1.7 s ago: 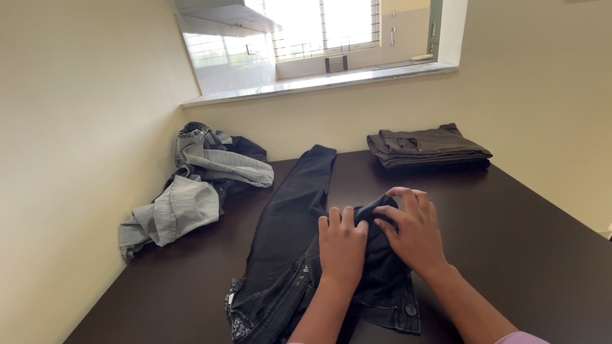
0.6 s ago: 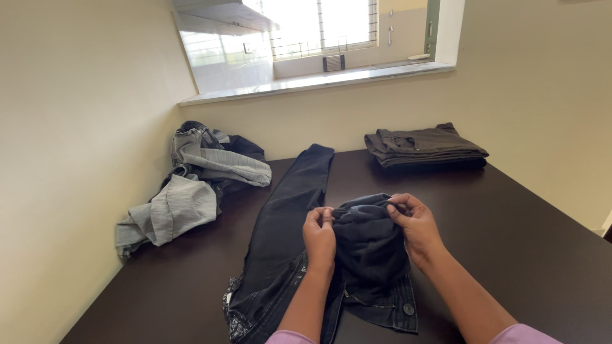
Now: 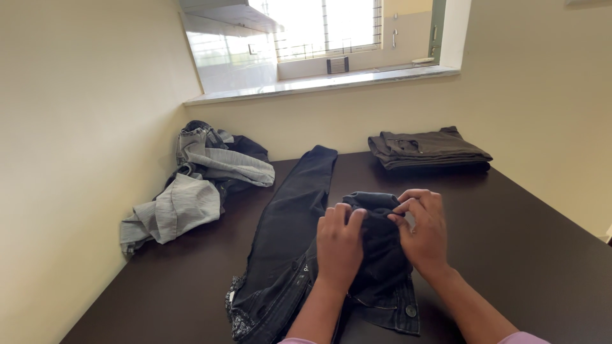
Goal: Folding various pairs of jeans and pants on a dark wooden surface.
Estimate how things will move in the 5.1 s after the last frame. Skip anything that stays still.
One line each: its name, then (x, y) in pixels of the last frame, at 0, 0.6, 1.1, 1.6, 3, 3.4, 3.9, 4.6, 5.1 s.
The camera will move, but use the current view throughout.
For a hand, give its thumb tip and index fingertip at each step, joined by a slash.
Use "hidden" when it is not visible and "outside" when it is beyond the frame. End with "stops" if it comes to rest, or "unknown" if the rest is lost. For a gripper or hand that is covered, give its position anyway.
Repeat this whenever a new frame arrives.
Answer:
left hand: (362, 226)/(363, 211) (374, 232)/(366, 221) (393, 241)/(378, 243) (368, 228)/(359, 218) (380, 237)/(375, 229) (376, 231)/(372, 225) (384, 239)/(384, 232) (374, 224)/(367, 218) (374, 232)/(370, 230)
right hand: (390, 215)/(397, 213) (386, 216)/(394, 222) (404, 204)/(400, 197) (384, 218)/(381, 205) (403, 203)/(397, 202) (402, 203)/(403, 196) (387, 223)/(384, 207) (403, 200)/(403, 203) (416, 201)/(410, 193)

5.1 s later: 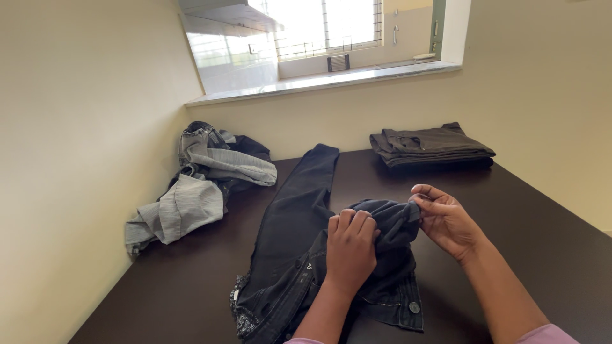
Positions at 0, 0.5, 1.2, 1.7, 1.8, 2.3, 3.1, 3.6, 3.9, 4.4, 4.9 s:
left hand: (377, 230)/(374, 229) (353, 215)/(350, 222) (382, 233)/(385, 225) (402, 232)/(379, 202) (389, 229)/(380, 206) (335, 207)/(344, 220) (370, 229)/(375, 200) (363, 235)/(366, 231) (365, 235)/(366, 229) (380, 238)/(388, 231) (396, 244)/(399, 242)
right hand: (419, 198)/(413, 191) (408, 201)/(411, 195) (403, 202)/(407, 196) (415, 198)/(413, 194) (398, 209)/(396, 202) (387, 221)/(390, 213) (390, 213)/(385, 209) (406, 203)/(402, 202) (396, 212)/(393, 207) (381, 230)/(393, 210) (405, 210)/(396, 206)

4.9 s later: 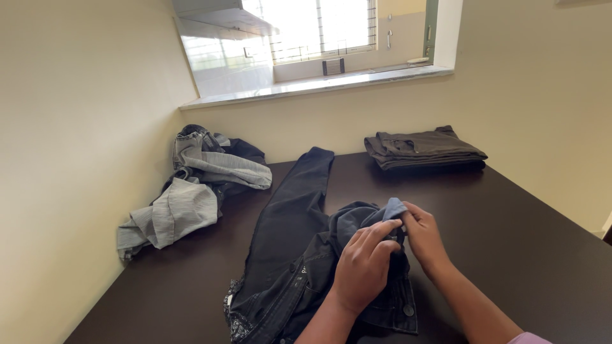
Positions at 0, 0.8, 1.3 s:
left hand: (391, 247)/(394, 244) (360, 237)/(367, 224) (356, 235)/(362, 224)
right hand: (400, 213)/(391, 208) (440, 201)/(441, 191) (411, 219)/(408, 207)

